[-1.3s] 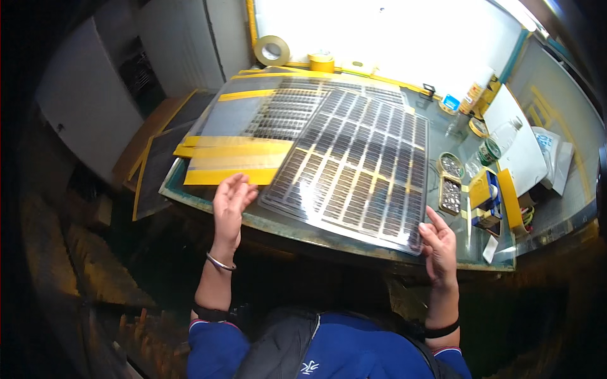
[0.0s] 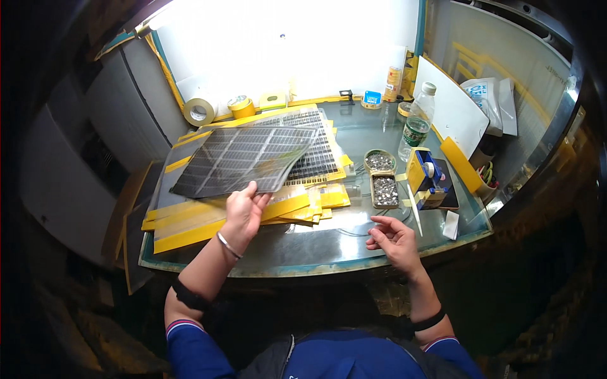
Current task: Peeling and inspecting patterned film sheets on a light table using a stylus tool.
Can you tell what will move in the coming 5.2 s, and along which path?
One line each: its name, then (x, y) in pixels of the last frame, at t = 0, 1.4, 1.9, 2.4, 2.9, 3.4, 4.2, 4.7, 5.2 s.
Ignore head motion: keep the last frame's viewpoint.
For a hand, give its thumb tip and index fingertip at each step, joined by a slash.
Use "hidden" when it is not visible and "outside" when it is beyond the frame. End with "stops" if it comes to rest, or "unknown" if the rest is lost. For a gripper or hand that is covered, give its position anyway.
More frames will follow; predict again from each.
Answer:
black grid-patterned film sheets: (247, 161) (271, 151) (268, 151) (261, 163) (267, 226) (301, 210) (284, 167) (287, 144) (318, 150)
left hand: (251, 181)/(257, 180) (321, 184)/(315, 166) (300, 166)/(310, 158) (245, 195)/(253, 187) (294, 285)/(303, 280) (224, 250)/(190, 231) (189, 213)/(188, 227) (202, 208)/(201, 205) (224, 227)/(221, 230)
right hand: (374, 232)/(371, 218) (370, 239)/(367, 229) (371, 238)/(368, 230) (370, 237)/(363, 228) (334, 241)/(328, 231) (387, 239)/(385, 226) (406, 208)/(411, 181) (397, 195)/(402, 180) (412, 211)/(420, 193)

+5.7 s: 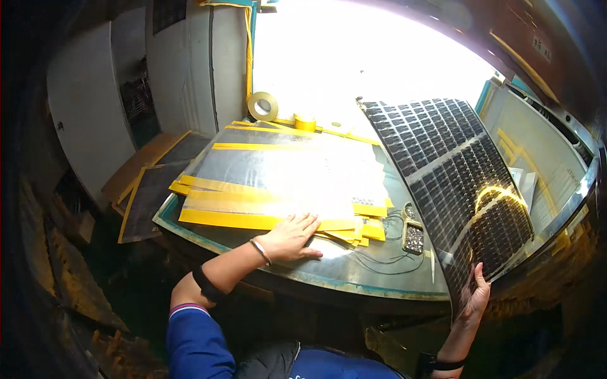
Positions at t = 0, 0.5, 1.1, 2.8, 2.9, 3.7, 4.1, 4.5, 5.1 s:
black grid-patterned film sheets: (455, 189) (435, 196) (394, 272) (380, 255) (382, 255) (333, 210) (323, 204) (289, 196) (256, 188)
yellow-edged plastic sleeve labeled 22839: (275, 185) (254, 205) (253, 185) (250, 182) (253, 185) (334, 206) (324, 204) (289, 196) (256, 188)
left hand: (320, 250)/(317, 219) (269, 279)/(245, 251) (276, 254)/(272, 249) (263, 262)/(266, 253) (277, 268)/(278, 260) (383, 281)/(394, 271) (323, 288)/(326, 282) (306, 306)/(306, 309) (198, 238)/(204, 233)
right hand: (484, 262)/(474, 261) (486, 268)/(484, 258) (475, 294)/(469, 284) (451, 281)/(446, 271) (452, 282)/(447, 272) (402, 263)/(395, 260) (365, 275)/(347, 275) (424, 248)/(420, 242) (421, 252)/(419, 247)

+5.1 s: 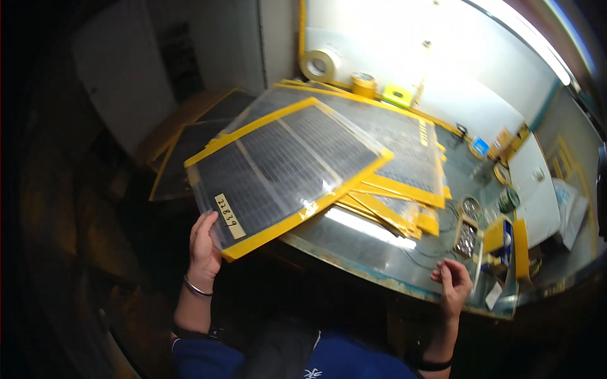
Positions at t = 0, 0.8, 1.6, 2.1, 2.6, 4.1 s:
black grid-patterned film sheets: (283, 171) (184, 110) (194, 160) (187, 162) hidden hidden
yellow-edged plastic sleeve labeled 22839: (283, 171) (173, 111) (185, 156) (194, 158) stops
yellow-edged plastic sleeve labeled 22836: (398, 142) (398, 142) (398, 142) (398, 142) (398, 142) (353, 197)
gray circle-patterned film sheets: (398, 147) (398, 147) (398, 147) (398, 147) (398, 147) (353, 197)
left hand: (218, 214)/(225, 210) (141, 165)/(143, 160) (200, 197)/(196, 200) (201, 201)/(200, 201) (197, 133)/(199, 130) (352, 313)/(379, 275)

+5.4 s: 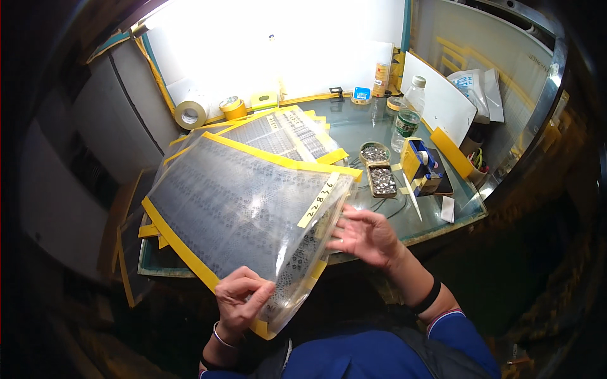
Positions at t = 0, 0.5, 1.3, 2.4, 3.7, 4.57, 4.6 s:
yellow-edged plastic sleeve labeled 22836: (245, 216) (256, 212) (293, 180) (317, 218) (220, 237) (213, 191) (209, 191)
gray circle-patterned film sheets: (247, 218) (257, 214) (295, 180) (322, 218) (304, 223) (342, 208) (347, 210)
left hand: (273, 287)/(272, 286) (293, 283)/(293, 276) (145, 231)/(151, 222) (123, 269)/(133, 270) (133, 260)/(133, 258) (146, 207)/(155, 203) (143, 204)/(152, 201)
right hand: (348, 211)/(323, 203) (310, 247)/(306, 239) (402, 233)/(394, 199) (427, 222)/(413, 191) (398, 217)/(390, 203) (441, 222)/(433, 205) (450, 226)/(442, 209)

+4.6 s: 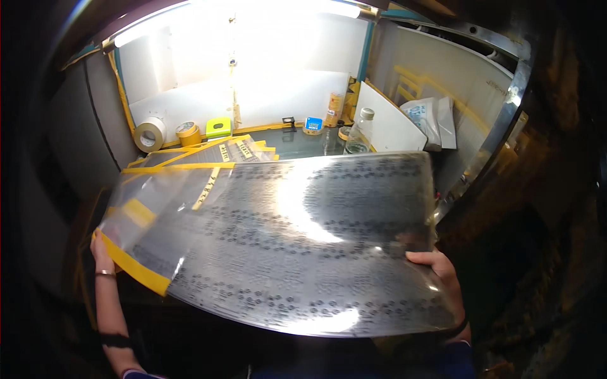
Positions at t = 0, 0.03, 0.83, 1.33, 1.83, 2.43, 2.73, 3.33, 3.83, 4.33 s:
yellow-edged plastic sleeve labeled 22836: (166, 218) (161, 218) (166, 227) (175, 223) (185, 168) stops
gray circle-patterned film sheets: (299, 242) (304, 244) (354, 178) (348, 174) (371, 185) (238, 224) (260, 229) (313, 223) (341, 219) (321, 203)
left hand: (98, 227)/(108, 224) (96, 224)/(105, 221) (148, 253)/(144, 245) (236, 235)/(238, 238) (150, 213)/(185, 218) (155, 330)/(155, 327) (263, 341)/(245, 313) (225, 302)/(243, 285) (260, 267)/(254, 262) (257, 301)/(245, 286)
right hand: (410, 252)/(401, 237) (419, 255)/(410, 239) (478, 262)/(471, 251) (481, 234)/(471, 225) (461, 192)/(447, 184) (390, 116)/(370, 120) (381, 230)/(363, 237) (381, 228)/(364, 229) (406, 231)/(387, 226) (395, 209)/(369, 193)

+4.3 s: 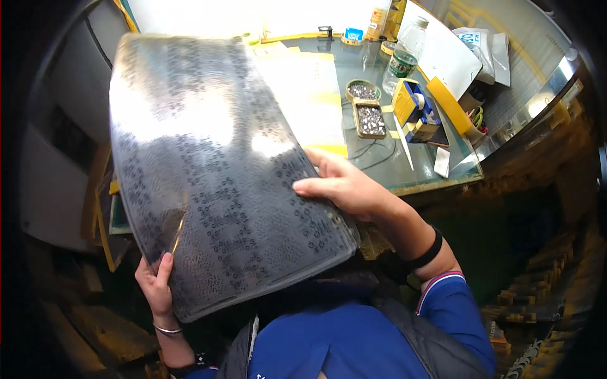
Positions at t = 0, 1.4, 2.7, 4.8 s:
gray circle-patterned film sheets: (213, 171) (231, 135) (225, 138) (221, 139)
left hand: (166, 254)/(163, 240) (289, 204)/(287, 194) (299, 201)/(300, 192) (298, 193)/(297, 189)
right hand: (297, 185)/(280, 156) (340, 163)/(332, 151) (318, 178)/(310, 191) (317, 188)/(308, 200)

